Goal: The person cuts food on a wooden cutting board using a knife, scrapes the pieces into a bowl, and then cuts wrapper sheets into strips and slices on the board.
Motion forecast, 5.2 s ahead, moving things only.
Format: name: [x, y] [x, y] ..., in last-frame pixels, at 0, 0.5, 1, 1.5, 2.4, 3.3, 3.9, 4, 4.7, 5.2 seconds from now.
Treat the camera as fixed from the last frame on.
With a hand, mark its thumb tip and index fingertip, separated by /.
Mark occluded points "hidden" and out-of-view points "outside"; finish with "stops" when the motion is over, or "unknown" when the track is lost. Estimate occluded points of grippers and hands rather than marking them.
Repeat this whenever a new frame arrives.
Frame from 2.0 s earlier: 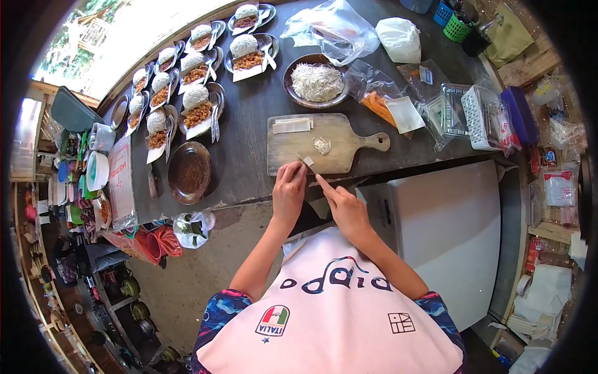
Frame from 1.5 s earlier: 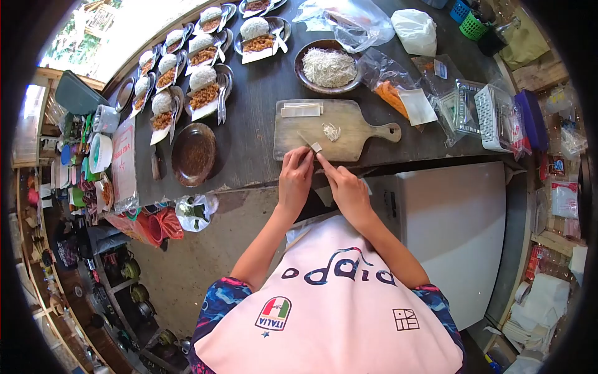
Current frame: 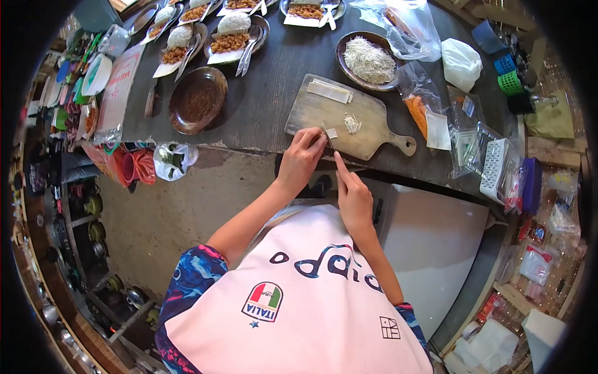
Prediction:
right hand: [337, 177]/[336, 154] [333, 163]/[332, 140] [334, 167]/[332, 143] [336, 178]/[335, 155] [334, 177]/[334, 154] [335, 172]/[333, 149] [334, 174]/[333, 151] [335, 176]/[334, 153] [331, 166]/[330, 144] [332, 167]/[331, 143]

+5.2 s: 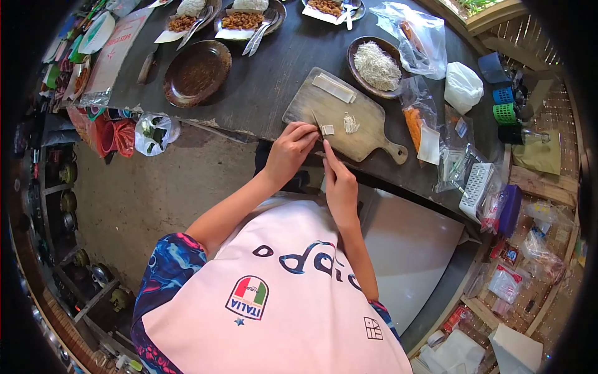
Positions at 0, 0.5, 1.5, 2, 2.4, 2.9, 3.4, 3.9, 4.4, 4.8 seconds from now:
small kitchen knife: [322, 137] [327, 148] [319, 143] [374, 147] [374, 157] [370, 157] [365, 158] [340, 144] stops
thin pale wrapper strip: hidden hidden hidden hidden hidden [338, 91] [333, 119] [329, 123] stops
left hand: [315, 140]/[316, 132] [313, 140]/[315, 132] [300, 121]/[301, 109] [321, 118]/[323, 103] [335, 97]/[338, 84] [328, 98]/[331, 84] [319, 120]/[325, 110] [320, 137]/[332, 124] [325, 147]/[331, 126] [322, 149]/[332, 126]
right hand: [325, 163]/[329, 140] [330, 176]/[331, 153] [323, 168]/[326, 147] [371, 166]/[378, 149] [368, 177]/[377, 160] [363, 177]/[373, 160] [358, 180]/[368, 162] [338, 170]/[343, 148] [336, 180]/[342, 152] [334, 178]/[342, 150]

